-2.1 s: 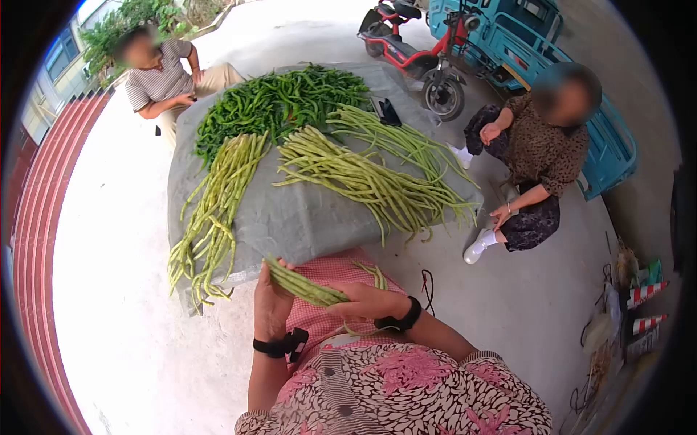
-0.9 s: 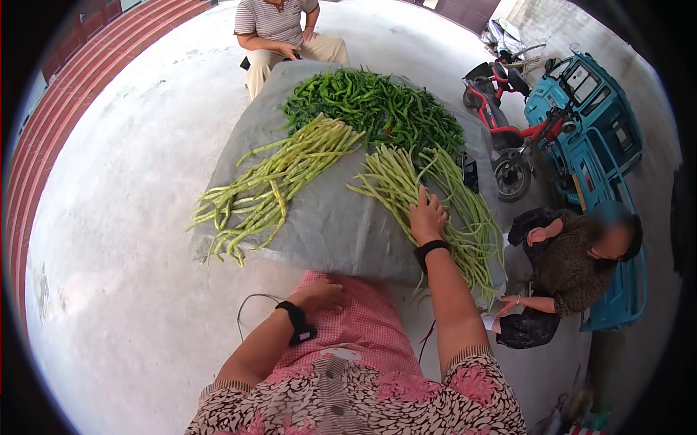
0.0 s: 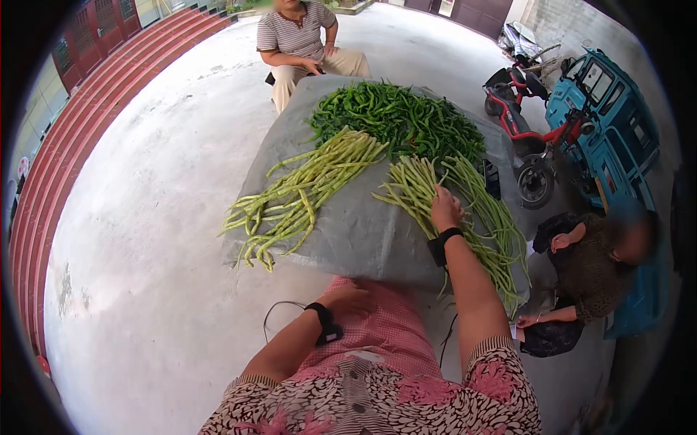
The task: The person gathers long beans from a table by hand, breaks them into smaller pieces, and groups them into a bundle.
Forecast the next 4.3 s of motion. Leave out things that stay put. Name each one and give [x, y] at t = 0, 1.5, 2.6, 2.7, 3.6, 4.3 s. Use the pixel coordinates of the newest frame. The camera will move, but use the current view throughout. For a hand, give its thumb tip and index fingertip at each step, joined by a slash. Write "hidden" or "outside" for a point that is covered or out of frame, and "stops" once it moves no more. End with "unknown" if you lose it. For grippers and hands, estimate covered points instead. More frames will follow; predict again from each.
pile of pale long beans: [310, 185] [321, 185] [324, 222] stops
bunch of pale long beans: hidden hidden hidden hidden [428, 326] [404, 323]
left hand: [366, 293]/[372, 303] [335, 197]/[323, 176] [285, 152]/[292, 158] [286, 145]/[296, 149] [339, 241]/[335, 221] [383, 314]/[387, 295]
right hand: [436, 199]/[436, 187] [424, 320]/[422, 312] [412, 339]/[408, 333] [412, 333]/[408, 326] [433, 307]/[417, 309] [410, 296]/[390, 298]

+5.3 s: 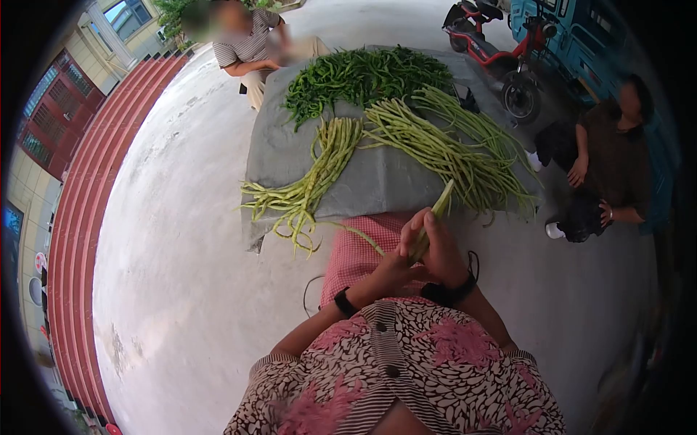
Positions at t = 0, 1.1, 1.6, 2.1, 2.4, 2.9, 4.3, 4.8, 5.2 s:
bunch of pale long beans: [424, 234] [465, 223] [441, 219] [429, 217] [429, 218] [408, 217] [396, 217] [406, 230] [424, 224]
left hand: [430, 270]/[430, 245] [333, 170]/[327, 160] [334, 162]/[332, 148] [400, 250]/[410, 232] [400, 253]/[410, 239] [404, 219]/[405, 203] [380, 187]/[399, 199] [326, 174]/[322, 166] [375, 207]/[381, 188]
right hand: [433, 211]/[416, 226] [479, 196]/[463, 203] [448, 193]/[433, 200] [434, 191]/[416, 192] [431, 195]/[416, 199] [404, 216]/[397, 219] [394, 225]/[386, 215] [398, 227]/[397, 241] [422, 203]/[411, 209]

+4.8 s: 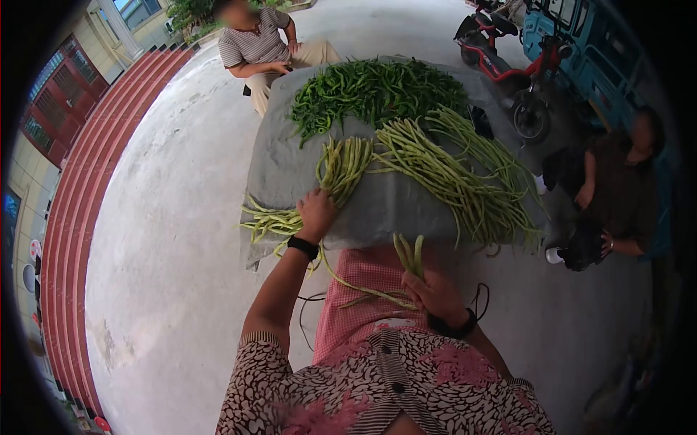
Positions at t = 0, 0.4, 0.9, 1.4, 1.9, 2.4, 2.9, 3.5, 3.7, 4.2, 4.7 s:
bunch of pale long beans: [416, 277] [433, 268] [443, 268] [441, 260] [438, 266] [442, 267] [438, 268] [443, 268] [442, 267] [431, 264] [410, 271]
left hand: [332, 200]/[328, 190] [386, 251]/[394, 232] [418, 301]/[426, 282] [417, 322]/[410, 309] [373, 237]/[374, 219] [353, 192]/[351, 181] [351, 174]/[350, 170] [421, 289]/[428, 274] [419, 284]/[425, 271] [420, 272]/[422, 260] [409, 261]/[421, 251]
right hand: [409, 274]/[406, 286] [434, 247]/[421, 251] [456, 243]/[441, 239] [449, 245]/[436, 240] [439, 248]/[430, 251] [443, 250]/[434, 253] [441, 248]/[431, 252] [451, 245]/[440, 242] [446, 247]/[435, 244] [420, 266]/[418, 257] [418, 267]/[405, 256]

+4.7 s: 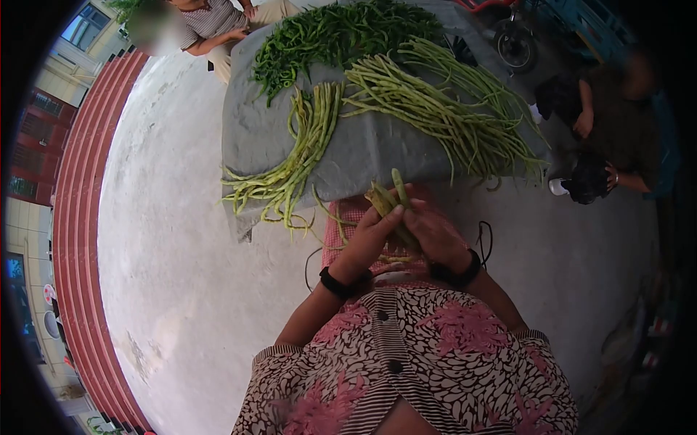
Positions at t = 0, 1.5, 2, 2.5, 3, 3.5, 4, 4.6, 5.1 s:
bunch of pale long beans: [400, 217] [402, 211] [398, 212] [397, 212] [392, 214] [391, 217] [400, 226] [408, 219] [433, 202]
left hand: [396, 206]/[409, 193] [366, 190]/[374, 186] [373, 188]/[383, 182] [370, 187]/[381, 184] [368, 185]/[378, 176] [373, 191]/[382, 175] [340, 165]/[329, 151] [314, 137]/[308, 135] [411, 231]/[402, 227]
right hand: [407, 212]/[392, 201] [400, 218]/[392, 222] [397, 222]/[386, 215] [396, 222]/[387, 228] [392, 226]/[386, 229] [388, 231]/[389, 226] [392, 235]/[399, 244] [399, 225]/[404, 234] [444, 178]/[422, 184]

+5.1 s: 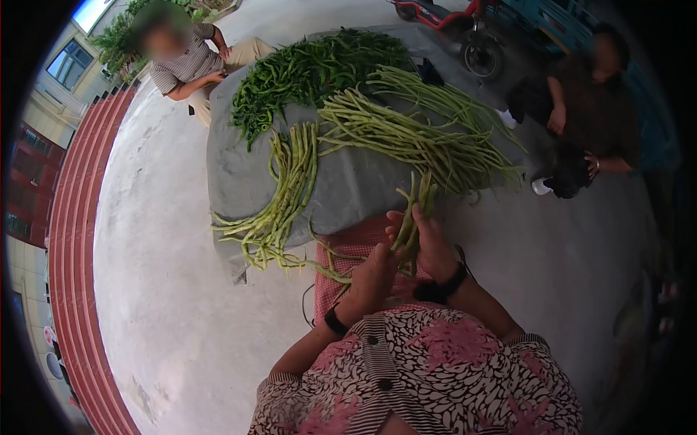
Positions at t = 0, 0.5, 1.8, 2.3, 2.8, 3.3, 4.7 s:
bunch of pale long beans: [412, 228] [417, 233] [415, 232] [416, 235] [450, 233] [504, 225] [424, 243]
left hand: [395, 259]/[385, 256] [405, 270]/[397, 265] [385, 252]/[377, 246] [405, 265]/[399, 260] [326, 283]/[320, 278] [321, 283]/[320, 272] [407, 272]/[407, 243]
right hand: [418, 204]/[399, 213] [419, 209]/[409, 217] [418, 210]/[402, 213] [421, 213]/[409, 229] [473, 194]/[459, 195] [534, 193]/[523, 188] [435, 213]/[417, 210]

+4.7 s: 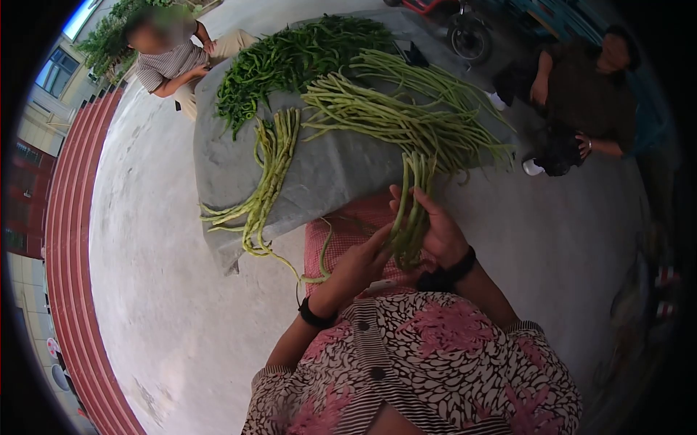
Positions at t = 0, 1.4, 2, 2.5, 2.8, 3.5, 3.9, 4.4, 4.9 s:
bunch of pale long beans: [411, 220] [418, 219] [409, 223] [406, 226] [404, 221] [410, 219] [418, 217] [433, 225] [431, 222]
left hand: [393, 250]/[393, 221] [294, 198]/[279, 183] [302, 200]/[296, 195] [350, 200]/[350, 190] [378, 229]/[380, 214] [361, 252]/[357, 240] [302, 282]/[298, 281] [296, 258]/[295, 239] [304, 187]/[290, 183]
right hand: [420, 189]/[402, 187] [424, 188]/[417, 190] [411, 195]/[402, 193] [404, 201]/[398, 201] [404, 196]/[389, 195] [416, 194]/[409, 192] [427, 187]/[420, 188] [451, 191]/[438, 186] [442, 194]/[430, 188]

